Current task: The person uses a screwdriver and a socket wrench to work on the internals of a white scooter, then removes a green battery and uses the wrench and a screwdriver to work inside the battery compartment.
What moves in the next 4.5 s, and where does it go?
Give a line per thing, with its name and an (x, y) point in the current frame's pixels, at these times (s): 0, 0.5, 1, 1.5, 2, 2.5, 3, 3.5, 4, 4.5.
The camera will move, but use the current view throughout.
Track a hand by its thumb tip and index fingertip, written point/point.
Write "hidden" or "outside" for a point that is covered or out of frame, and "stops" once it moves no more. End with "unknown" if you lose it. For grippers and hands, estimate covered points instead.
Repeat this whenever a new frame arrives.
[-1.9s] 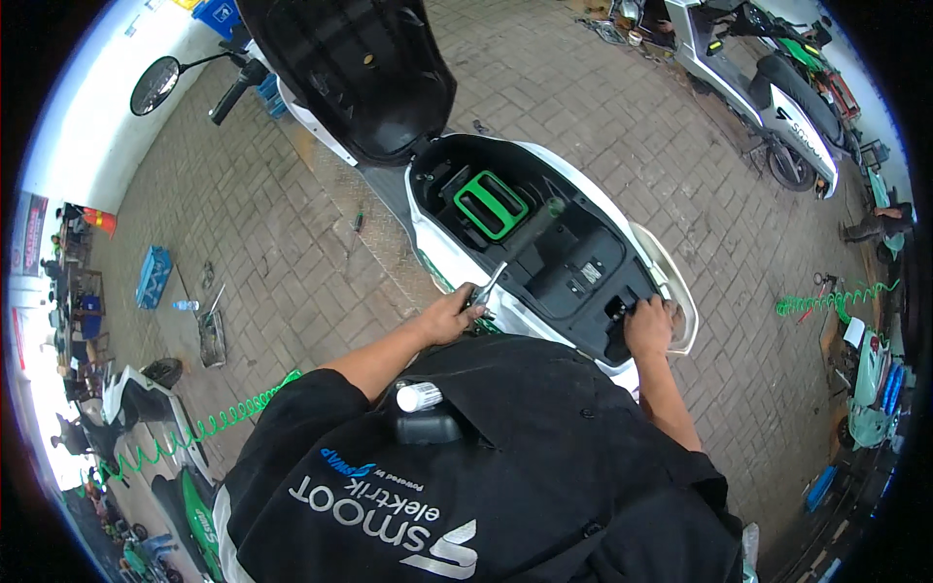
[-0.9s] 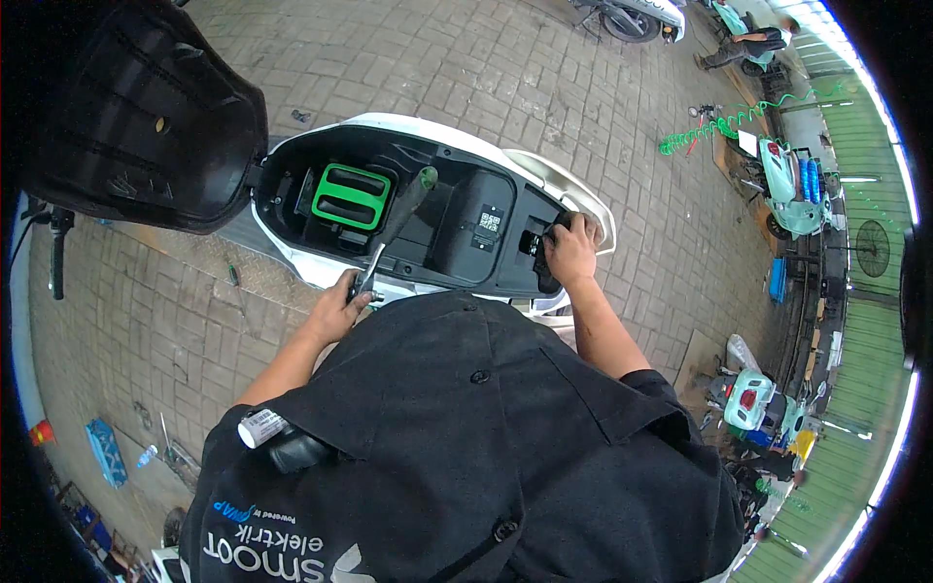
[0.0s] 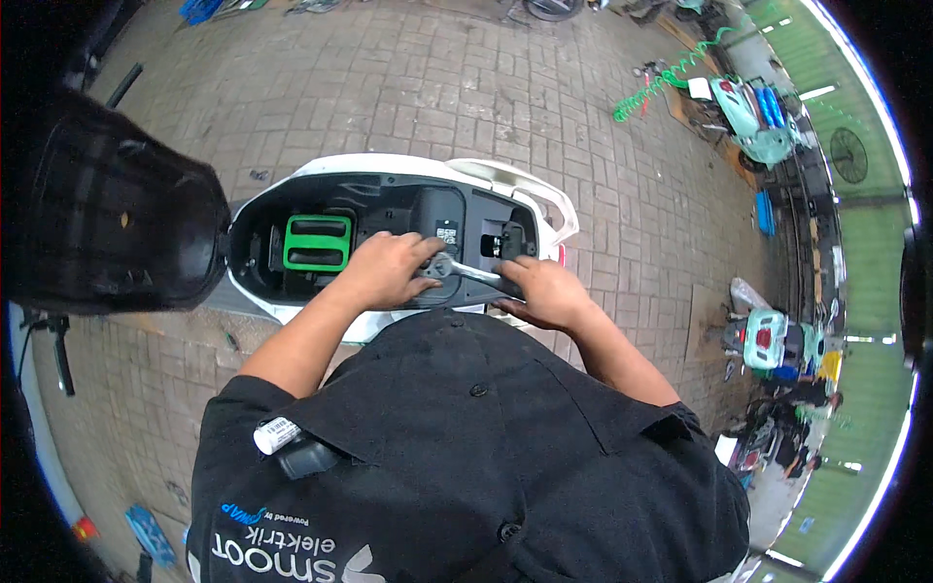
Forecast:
chrome socket wrench with dark green handle: (485, 277) (543, 274) (546, 262) (535, 268) (563, 241) (543, 259) (539, 269) (554, 230) (508, 183) (466, 178)
left hand: (432, 282)/(435, 244) (416, 297)/(417, 261) (399, 320)/(401, 288) (399, 319)/(400, 289) (399, 318)/(401, 288) (399, 318)/(397, 289) (489, 265)/(504, 233) (500, 247)/(489, 224) (498, 232)/(471, 212) (488, 214)/(456, 227)
right hand: (503, 303)/(508, 266) (541, 296)/(552, 287) (546, 284)/(559, 278) (536, 290)/(551, 283) (575, 256)/(578, 243) (546, 281)/(560, 273) (540, 290)/(554, 284) (581, 256)/(598, 232) (587, 277)/(589, 249) (583, 286)/(581, 261)

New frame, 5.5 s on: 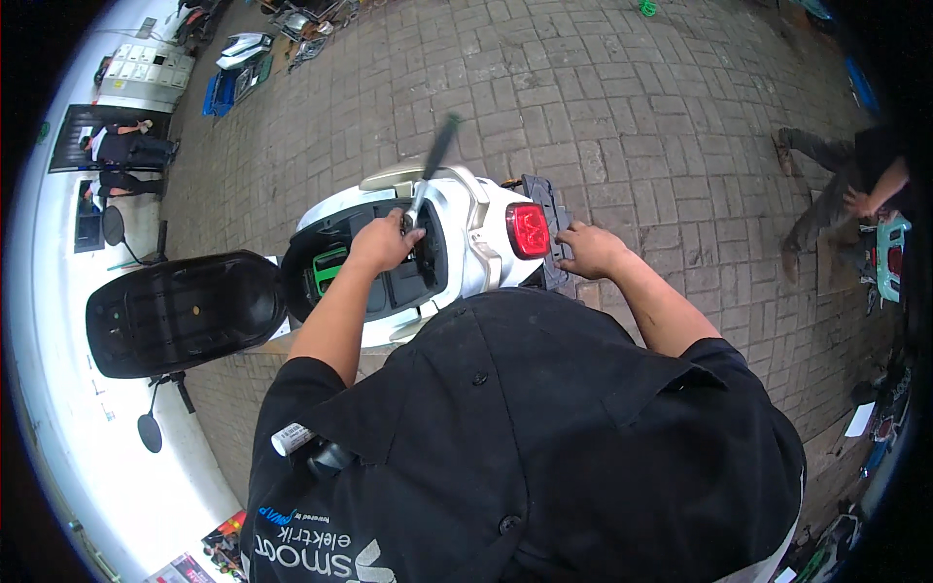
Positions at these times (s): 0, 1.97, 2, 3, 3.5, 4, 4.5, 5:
chrome socket wrench with dark green handle: (426, 178) (446, 189) (463, 207) (582, 261) (583, 259) (587, 259) (589, 261) (591, 267)
left hand: (419, 234)/(401, 215) (418, 250)/(399, 241) (432, 261)/(413, 247) (421, 242)/(418, 231) stops
right hand: (561, 266)/(559, 237) (525, 240)/(518, 196) (517, 239)/(508, 193) (583, 270)/(587, 262) (580, 265)/(586, 258) (586, 267)/(589, 260) (587, 269)/(590, 263) (589, 275)/(589, 266)

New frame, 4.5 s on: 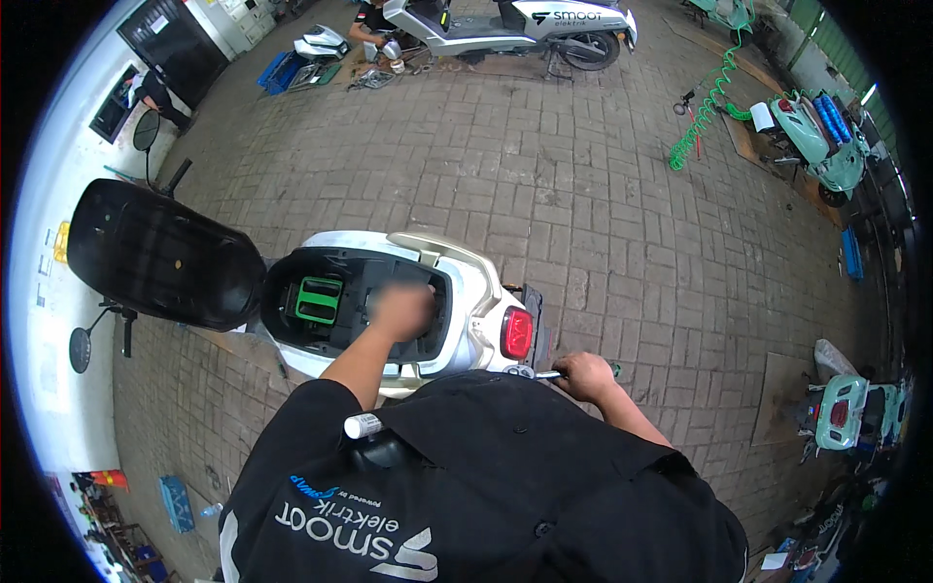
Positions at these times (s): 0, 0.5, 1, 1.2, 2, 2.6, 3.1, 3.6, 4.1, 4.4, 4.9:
left hand: (424, 305)/(425, 295) (425, 304)/(426, 293) (425, 301)/(426, 291) (423, 303)/(425, 291) (424, 305)/(426, 290) (422, 307)/(426, 290) (425, 305)/(427, 292) (424, 307)/(428, 291) (423, 304)/(425, 291) (423, 297)/(419, 287) (415, 333)/(417, 321)

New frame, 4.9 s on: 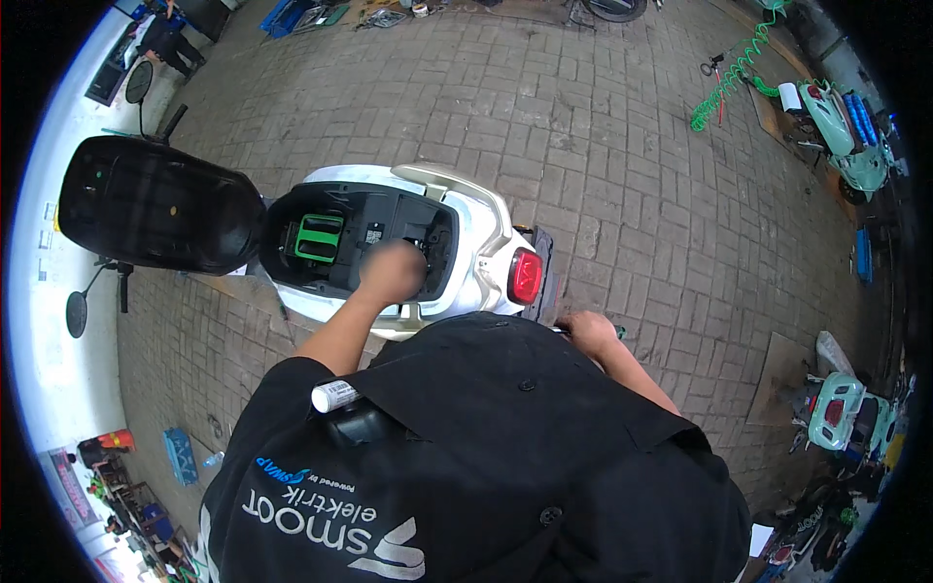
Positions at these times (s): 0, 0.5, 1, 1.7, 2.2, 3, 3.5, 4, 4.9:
chrome socket wrench with dark green handle: (566, 331) (568, 333) (582, 333) (450, 291) (329, 329) (285, 286) (250, 322) (258, 408) (251, 327)
green and black battery: (318, 238) (318, 238) (318, 238) (318, 238) (318, 238) (318, 238) (318, 238) (357, 245) (208, 304)
left hand: (420, 271)/(422, 259) (428, 269)/(423, 256) (393, 245)/(395, 256) (306, 321)/(306, 329) (284, 352)/(294, 353) (279, 329)/(288, 333) (254, 309)/(255, 317) (264, 406)/(261, 408) (256, 328)/(257, 323)
right hand: (559, 336)/(561, 331) (562, 339)/(565, 332) (576, 340)/(581, 334) (441, 305)/(453, 300) (321, 336)/(339, 339) (278, 298)/(291, 288) (314, 254)/(325, 240) (344, 255)/(362, 244) (191, 335)/(212, 336)

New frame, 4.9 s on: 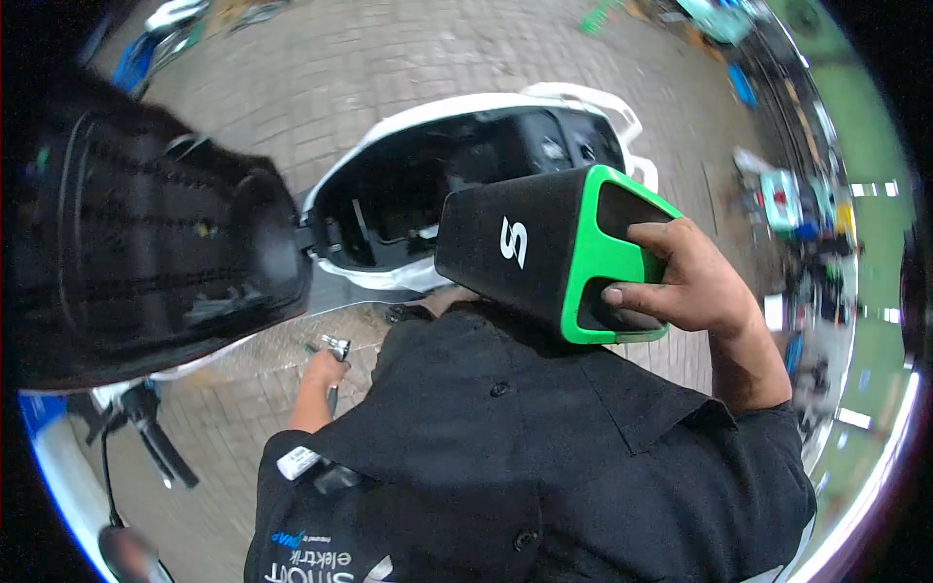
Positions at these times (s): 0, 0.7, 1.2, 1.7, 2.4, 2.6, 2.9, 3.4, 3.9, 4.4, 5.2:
chrome socket wrench with dark green handle: (335, 372) (319, 437) (368, 382) (392, 387) (386, 357) (369, 323) (395, 357) (384, 345) (354, 290) (403, 317) (396, 378)
green and black battery: (576, 251) (559, 361) (544, 368) (552, 363) hidden hidden hidden hidden (556, 365) stops
white license plate with blue strip: (362, 220) (362, 220) (362, 220) (362, 220) (362, 220) (362, 220) (362, 223) (390, 169) (592, 371) (575, 398) (555, 381)
left hand: (348, 367)/(337, 364) (333, 444)/(314, 435) (378, 383)/(364, 379) (398, 397)/(382, 394) (394, 360)/(382, 360) (369, 306)/(363, 312) (388, 340)/(383, 347) (378, 327)/(376, 334) (358, 269)/(355, 267) (416, 304)/(412, 299) (402, 381)/(394, 379)
right hand: (610, 297)/(634, 270) (548, 359)/(557, 357) (539, 368)/(547, 369) (546, 350)/(558, 349) (395, 265)/(387, 251) (388, 277)/(367, 259) (374, 237)/(361, 232) (424, 201)/(410, 182) (606, 390)/(599, 380) (566, 413)/(569, 404) (541, 345)/(560, 351)

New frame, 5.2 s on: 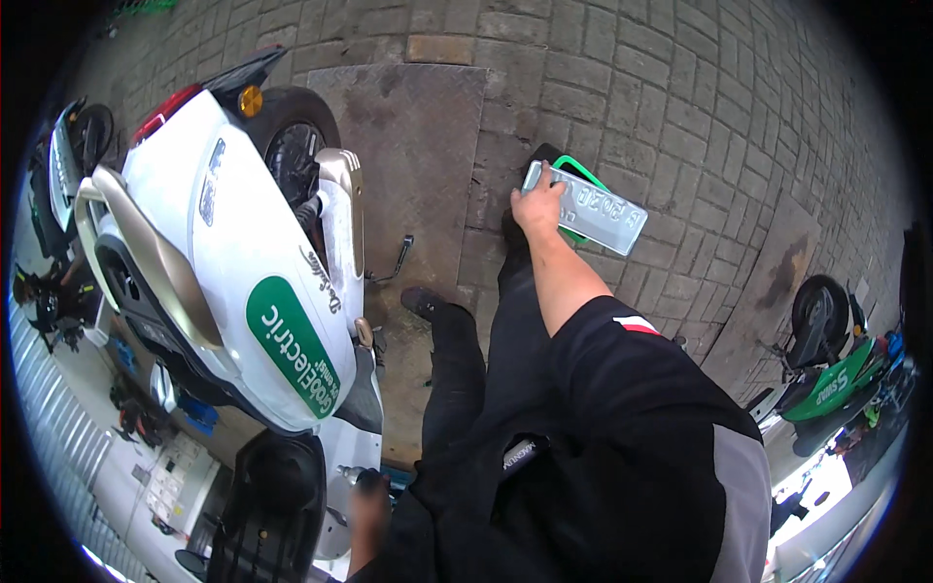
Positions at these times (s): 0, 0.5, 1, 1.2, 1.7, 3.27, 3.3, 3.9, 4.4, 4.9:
chrome socket wrench with dark green handle: (379, 482) (409, 459) (345, 430) (308, 443) (298, 363) (298, 353) (298, 353) (303, 334) (323, 346) (301, 354)
white license plate with blue strip: (586, 208) (566, 205) hidden hidden hidden hidden hidden hidden hidden hidden
left hand: (386, 478)/(379, 484) (411, 447)/(403, 451) (338, 432)/(344, 424) (290, 440)/(305, 427) (371, 417)/(388, 408) (344, 407)/(351, 407) (330, 411)/(336, 411) (293, 385)/(303, 390) (296, 391)/(303, 395) (301, 389)/(307, 393)
right hand: (518, 195)/(550, 164) (541, 202)/(560, 162) (351, 445)/(320, 420) (324, 455)/(299, 439) (300, 372)/(300, 353) (297, 356)/(295, 346) (297, 355)/(294, 346) (293, 332)/(297, 333) (318, 341)/(320, 333) (290, 360)/(295, 344)

